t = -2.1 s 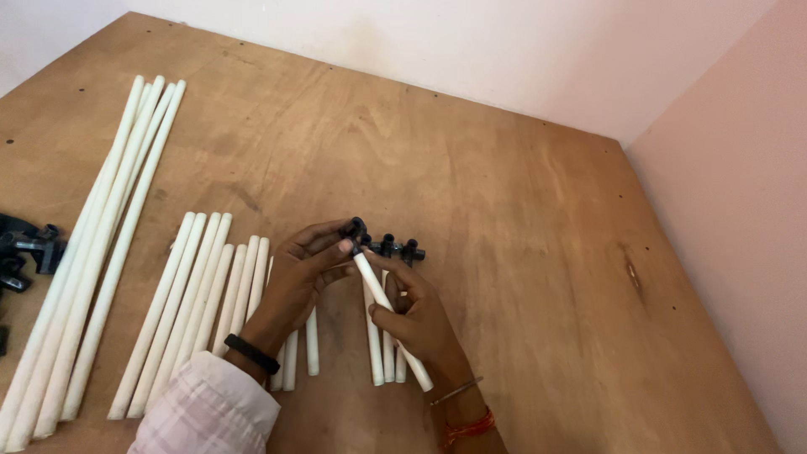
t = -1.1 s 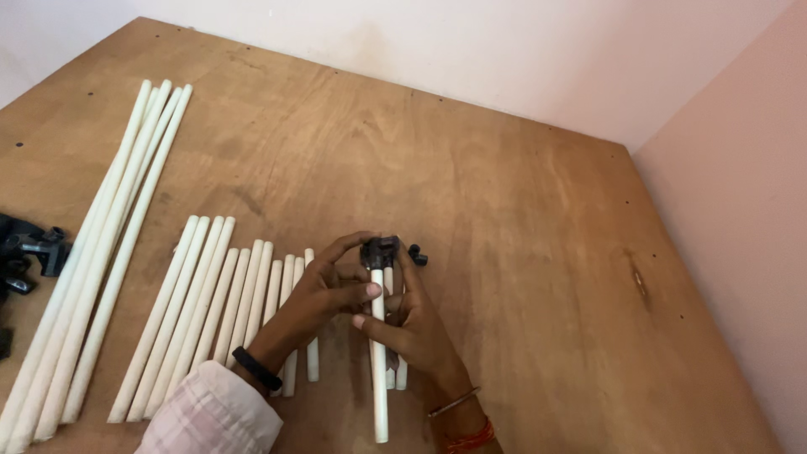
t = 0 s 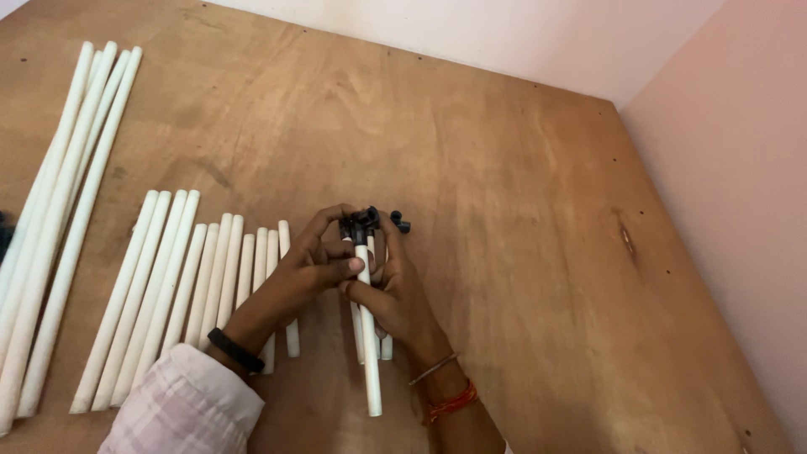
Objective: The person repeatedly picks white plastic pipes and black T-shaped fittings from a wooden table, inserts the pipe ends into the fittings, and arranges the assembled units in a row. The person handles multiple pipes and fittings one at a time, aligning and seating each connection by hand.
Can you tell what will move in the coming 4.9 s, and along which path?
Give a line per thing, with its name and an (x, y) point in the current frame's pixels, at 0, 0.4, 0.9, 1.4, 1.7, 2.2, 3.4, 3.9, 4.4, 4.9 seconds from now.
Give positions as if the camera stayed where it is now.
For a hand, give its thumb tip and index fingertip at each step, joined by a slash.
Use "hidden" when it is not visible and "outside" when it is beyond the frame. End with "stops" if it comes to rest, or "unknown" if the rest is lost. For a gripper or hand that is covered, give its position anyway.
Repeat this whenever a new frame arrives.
short white pipe: (368, 330) (363, 333) (365, 337) (373, 340) (377, 339) (404, 310) stops
black pipe fitting: (362, 224) (366, 227) (367, 230) (368, 233) (369, 233) (399, 206) (418, 230) stops
left hand: (361, 262)/(360, 211) (361, 267)/(366, 207) (363, 267)/(366, 220) (364, 270)/(360, 225) (364, 269)/(360, 224) (352, 237)/(346, 201) (366, 263)/(345, 240) (364, 265)/(346, 243) (366, 273)/(351, 245) (382, 292)/(369, 245)
right hand: (350, 285)/(378, 210) (348, 289)/(376, 205) (354, 290)/(378, 212) (359, 292)/(371, 214) (359, 288)/(372, 211) (383, 255)/(412, 196) (403, 262)/(420, 238) (408, 269)/(417, 252) stops

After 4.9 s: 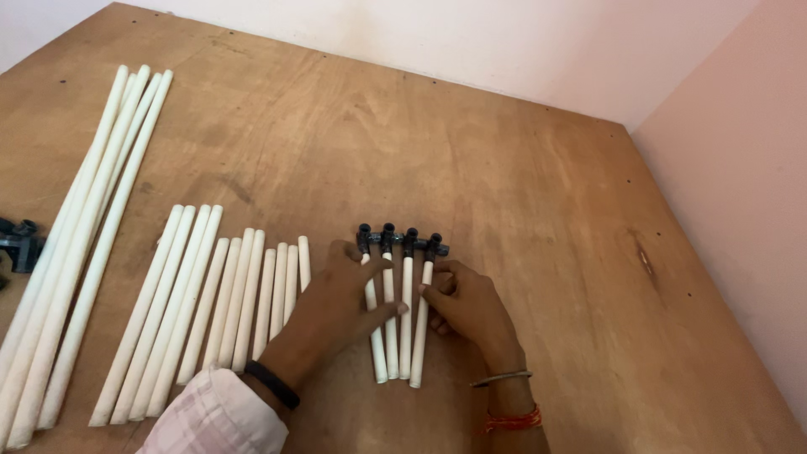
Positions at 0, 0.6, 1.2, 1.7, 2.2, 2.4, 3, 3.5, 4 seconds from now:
left hand: (401, 311)/(387, 263) (405, 378)/(410, 306) (395, 392)/(411, 311) (397, 389)/(411, 313) (398, 391)/(411, 313) (397, 390)/(412, 312) (399, 391)/(411, 314) (400, 382)/(411, 310) (400, 383)/(412, 311)

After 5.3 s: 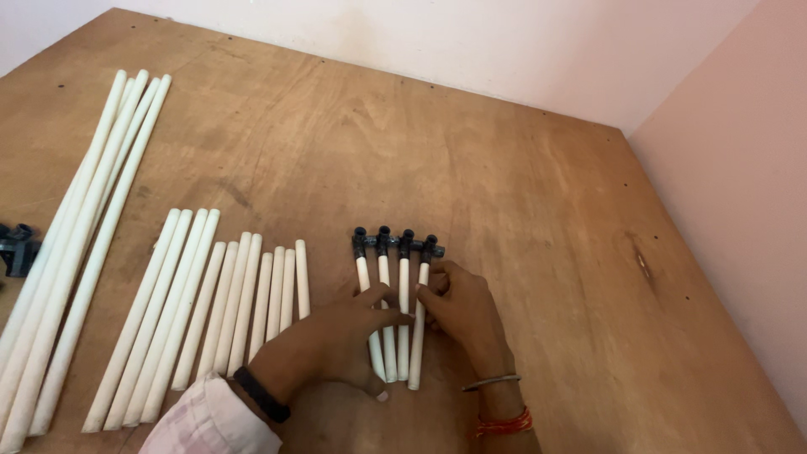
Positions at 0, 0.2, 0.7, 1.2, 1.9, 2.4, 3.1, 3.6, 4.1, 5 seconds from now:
short white pipe: (303, 290) (303, 290) (303, 290) (303, 290) (303, 290) (303, 290) (303, 290) (303, 290) (305, 305) (368, 292)
black pipe fitting: hidden hidden hidden hidden hidden hidden hidden hidden outside (348, 218)
left hand: (377, 401)/(410, 321) (377, 396)/(408, 321) (376, 398)/(409, 324) (376, 400)/(408, 323) (345, 293)/(341, 269) (35, 270)/(5, 245) outside outside outside (343, 222)/(346, 202)
right hand: (419, 288)/(427, 271) (419, 286)/(427, 270) (420, 288)/(428, 270) (420, 288)/(428, 271) (374, 275)/(385, 261) (262, 356)/(263, 330) (264, 349)/(263, 330) (273, 354)/(270, 325) (296, 343)/(306, 314) (361, 328)/(364, 270)

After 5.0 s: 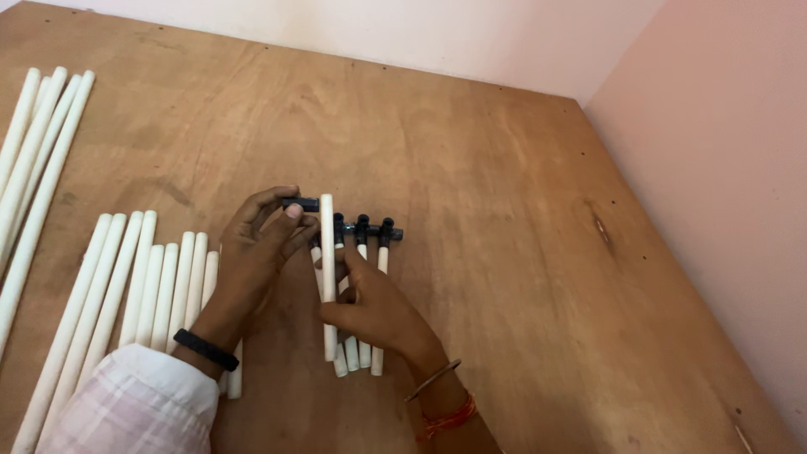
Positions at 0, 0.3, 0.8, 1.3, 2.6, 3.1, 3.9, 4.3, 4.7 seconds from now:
short white pipe: (329, 277) (329, 288) (317, 295) (318, 298) (324, 302) (334, 306) (335, 308) (333, 305) (346, 308)
left hand: (294, 209)/(296, 190) (295, 204)/(295, 187) (298, 209)/(295, 189) (301, 214)/(298, 187) (298, 220)/(299, 190) (293, 222)/(276, 184) (281, 212)/(293, 189) stops
right hand: (322, 311)/(322, 255) (320, 318)/(319, 254) (314, 325)/(308, 257) (303, 321)/(302, 259) (305, 315)/(313, 249) (319, 316)/(311, 260) (310, 311)/(311, 254) (303, 312)/(304, 253) (305, 292)/(309, 269)

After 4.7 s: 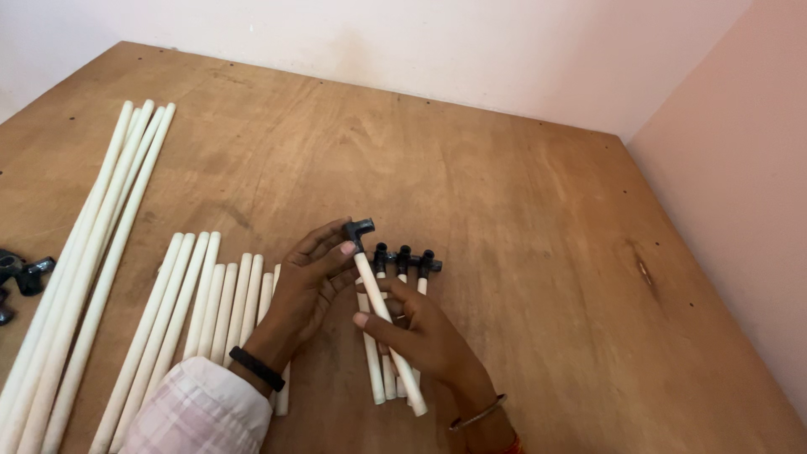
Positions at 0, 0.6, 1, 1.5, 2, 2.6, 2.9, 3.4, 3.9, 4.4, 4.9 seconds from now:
short white pipe: (390, 334) (384, 330) (393, 326) (391, 324) (392, 326) (393, 330) (398, 330) (399, 329) (392, 364) (444, 329) (447, 338)
black pipe fitting: (357, 233) (352, 231) (354, 230) (355, 229) (358, 230) (360, 234) (361, 234) (363, 234) (385, 257) (446, 244) (456, 264)
left hand: (347, 247)/(350, 220) (344, 244)/(347, 217) (343, 243)/(347, 216) (346, 245)/(347, 218) (350, 245)/(353, 220) (351, 247)/(354, 225) (355, 250)/(357, 225) (357, 250)/(357, 224) (372, 266)/(380, 247) (363, 260)/(351, 233) (366, 274)/(351, 252)
right hand: (356, 316)/(357, 293) (353, 302)/(355, 287) (364, 304)/(368, 287) (366, 296)/(368, 281) (370, 291)/(370, 284) (371, 290)/(369, 285) (374, 290)/(375, 292) (376, 291)/(375, 286) (378, 286)/(385, 300) (441, 265)/(442, 284) (443, 282)/(453, 297)

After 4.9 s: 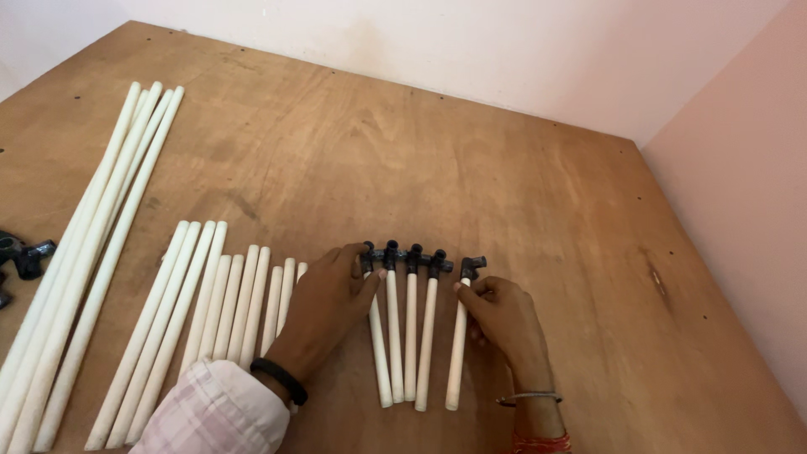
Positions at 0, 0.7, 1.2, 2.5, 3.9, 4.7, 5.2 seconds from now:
short white pipe: (427, 344) (427, 344) (427, 344) (427, 344) (427, 344) (412, 320) (418, 319)
black pipe fitting: (438, 264) (438, 264) (438, 264) (438, 264) (438, 264) (420, 243) (426, 243)
short white pipe: (459, 343) (444, 348) (443, 348) (441, 340) (435, 335) (434, 332) (440, 320)
black pipe fitting: (472, 267) (461, 271) (461, 270) (458, 264) (450, 258) (445, 254) (449, 246)
white pipe with black fitting: (377, 330) (377, 330) (377, 330) (375, 322) (368, 319) (364, 317) (368, 306)
white pipe with black fitting: (393, 327) (393, 327) (393, 327) (393, 327) (393, 327) (376, 313) (383, 309)
white pipe with black fitting: (411, 328) (411, 328) (411, 328) (411, 328) (411, 328) (397, 307) (401, 305)
left hand: (380, 273)/(365, 249) (380, 274)/(363, 247) (379, 279)/(363, 245) (368, 265)/(362, 252) (380, 330)/(355, 332) (384, 324)/(353, 335) (373, 299)/(353, 300)
right hand: (458, 285)/(466, 301) (450, 292)/(457, 306) (448, 296)/(457, 305) (450, 290)/(454, 295) (428, 324)/(443, 331) (429, 321)/(439, 327) (435, 310)/(449, 321)

